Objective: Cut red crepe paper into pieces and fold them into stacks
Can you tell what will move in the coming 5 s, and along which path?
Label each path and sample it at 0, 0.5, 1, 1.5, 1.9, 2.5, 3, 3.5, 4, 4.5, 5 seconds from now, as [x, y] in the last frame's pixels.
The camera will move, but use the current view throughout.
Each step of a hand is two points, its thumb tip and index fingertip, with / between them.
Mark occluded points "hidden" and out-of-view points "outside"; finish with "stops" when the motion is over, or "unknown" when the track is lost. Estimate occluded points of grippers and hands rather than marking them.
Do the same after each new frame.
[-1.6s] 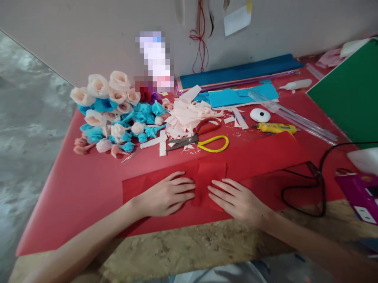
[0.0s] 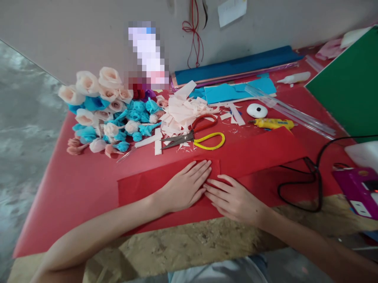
small red crepe paper piece: [206, 182] [206, 182] [205, 178] [206, 180] [206, 176] [206, 187] [208, 201] [213, 187] [209, 200] [223, 112] [222, 77]
long red crepe paper strip: [223, 167] [223, 167] [223, 167] [223, 167] [223, 167] [223, 167] [223, 167] [223, 167] [223, 167] [223, 167] [203, 173]
left hand: [205, 189]/[211, 170] [207, 193]/[208, 165] [207, 194]/[207, 164] [205, 193]/[197, 158] [200, 179]/[201, 163] [193, 178]/[195, 188] [200, 191]/[201, 202] [197, 183]/[200, 194] [206, 195]/[209, 200] [208, 202]/[208, 212] [193, 192]/[198, 178]
right hand: [214, 203]/[205, 196] [219, 187]/[209, 178] [211, 182]/[210, 164] [214, 169]/[212, 154] [213, 166]/[214, 155] [220, 174]/[218, 185] [212, 189]/[211, 200] [230, 161]/[233, 171] [208, 182]/[206, 186] [236, 96]/[230, 102] [212, 138]/[203, 138]

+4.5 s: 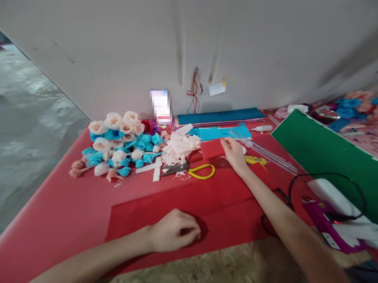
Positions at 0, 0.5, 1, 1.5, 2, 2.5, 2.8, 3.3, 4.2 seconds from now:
small red crepe paper piece: [213, 149] [212, 124] stops
long red crepe paper strip: [198, 200] [196, 201] [196, 198] [170, 225] [119, 231] [119, 231] [110, 225] [105, 224] [110, 220]
scissors with red and yellow handles: [185, 167] [185, 167] [185, 167] [185, 167] [185, 167] [186, 168] [206, 166] [226, 167] [230, 203]
left hand: [199, 230]/[199, 242] [185, 221]/[191, 207] [161, 218]/[178, 208] [134, 212]/[140, 209] [167, 205]/[173, 200] [165, 208]/[176, 201] [156, 203]/[170, 193] [175, 200]/[190, 191] [188, 196]/[201, 194]
right hand: [221, 139]/[218, 142] [204, 169]/[197, 168] [234, 202]/[226, 192] [220, 198]/[216, 199] [202, 179]/[193, 174] [202, 169]/[187, 157] [214, 173]/[206, 162] [231, 176]/[222, 161] [251, 201]/[228, 189]

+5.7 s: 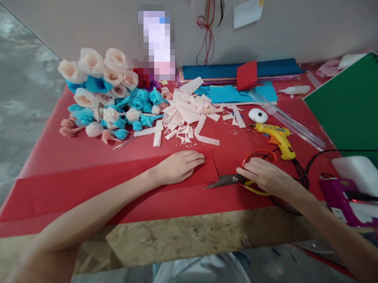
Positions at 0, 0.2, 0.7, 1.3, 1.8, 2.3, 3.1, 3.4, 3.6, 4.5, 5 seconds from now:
long red crepe paper strip: [112, 179] [111, 180] [113, 180] [114, 179] [114, 178] [113, 178] [112, 179] [112, 179] [112, 178] [138, 174] [141, 175]
scissors with red and yellow handles: [237, 179] [238, 179] [231, 179] [234, 182] [223, 182] [222, 184] [211, 185] [212, 187] [211, 186] [242, 182] [227, 180]
left hand: [195, 166]/[205, 162] [195, 166]/[205, 162] [194, 167]/[205, 162] [194, 167]/[205, 162] [194, 167]/[205, 162] [194, 167]/[205, 161] [195, 167]/[206, 162] [194, 167]/[205, 162] [193, 165]/[206, 164] [192, 170]/[203, 172] [192, 171]/[202, 172]
right hand: [247, 174]/[236, 172] [249, 173]/[238, 171] [246, 176]/[232, 168] [249, 177]/[235, 173] [236, 178]/[225, 171] [237, 179]/[229, 177] [224, 179]/[215, 175] [225, 184]/[216, 179] [226, 183]/[215, 176] [263, 178]/[241, 170] [246, 178]/[230, 173]

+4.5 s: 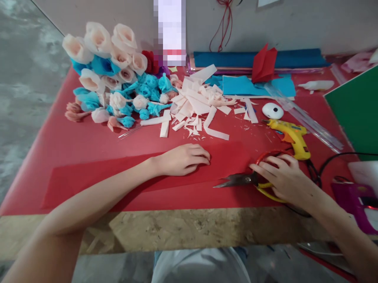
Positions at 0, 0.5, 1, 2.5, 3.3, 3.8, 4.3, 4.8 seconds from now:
long red crepe paper strip: [145, 164] [147, 165] [149, 164] [147, 168] [149, 169] [182, 166] [180, 165] [179, 165]
scissors with red and yellow handles: [250, 179] [235, 177] [238, 182] [218, 183] [217, 186] [244, 179] [239, 180] [234, 178]
left hand: [199, 164]/[210, 166] [199, 164]/[210, 166] [199, 163]/[210, 166] [199, 163]/[209, 165] [198, 163]/[211, 168] [190, 165]/[201, 165] [188, 163]/[200, 162] [189, 163]/[200, 162]
right hand: [272, 176]/[250, 167] [255, 176]/[238, 169] [259, 177]/[243, 172] [234, 180]/[221, 171] [229, 182]/[219, 176] [261, 174]/[244, 170] [258, 177]/[240, 167] [250, 173]/[235, 167]

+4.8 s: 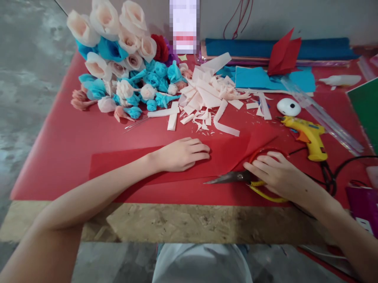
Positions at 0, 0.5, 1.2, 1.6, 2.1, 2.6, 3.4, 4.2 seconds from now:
long red crepe paper strip: [186, 160] [186, 161] [187, 161] [186, 161] [187, 162] [188, 162] [188, 162] [203, 163]
scissors with red and yellow handles: [243, 176] [243, 180] [234, 176] [230, 176] [233, 180] [219, 177] [217, 181] [240, 182]
left hand: [197, 158]/[208, 158] [197, 158]/[208, 157] [197, 158]/[208, 157] [198, 158]/[209, 157] [198, 158]/[209, 156] [198, 158]/[209, 157] [198, 158]/[209, 156] [196, 168]/[202, 169]
right hand: [261, 172]/[244, 165] [265, 177]/[246, 167] [251, 172]/[234, 161] [245, 172]/[231, 168] [251, 176]/[235, 169] [232, 178]/[223, 168] [231, 177]/[216, 170] [250, 180]/[234, 171]

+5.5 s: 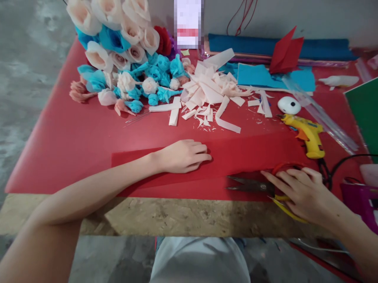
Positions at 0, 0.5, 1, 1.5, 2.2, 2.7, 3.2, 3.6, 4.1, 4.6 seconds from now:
long red crepe paper strip: [211, 160] [211, 159] [212, 159] [212, 159] [212, 160] [212, 161] [212, 159] [212, 159] [217, 163] [215, 167]
scissors with red and yellow handles: [266, 187] [269, 187] [273, 186] [238, 179] [226, 182] [222, 181] [214, 180] [215, 182] [231, 186] [251, 183]
left hand: [202, 162]/[211, 159] [202, 162]/[210, 159] [201, 162]/[210, 159] [201, 162]/[210, 158] [202, 162]/[211, 158] [202, 161]/[211, 158] [202, 161]/[211, 158] [202, 161]/[211, 158] [205, 167]/[201, 168] [206, 168]/[199, 167]
right hand: [285, 191]/[265, 173] [288, 191]/[268, 173] [289, 189]/[271, 172] [254, 178]/[238, 165] [242, 180]/[227, 170] [233, 182]/[222, 166] [226, 174]/[214, 164] [230, 176]/[216, 169] [242, 183]/[231, 172] [270, 175]/[252, 169]

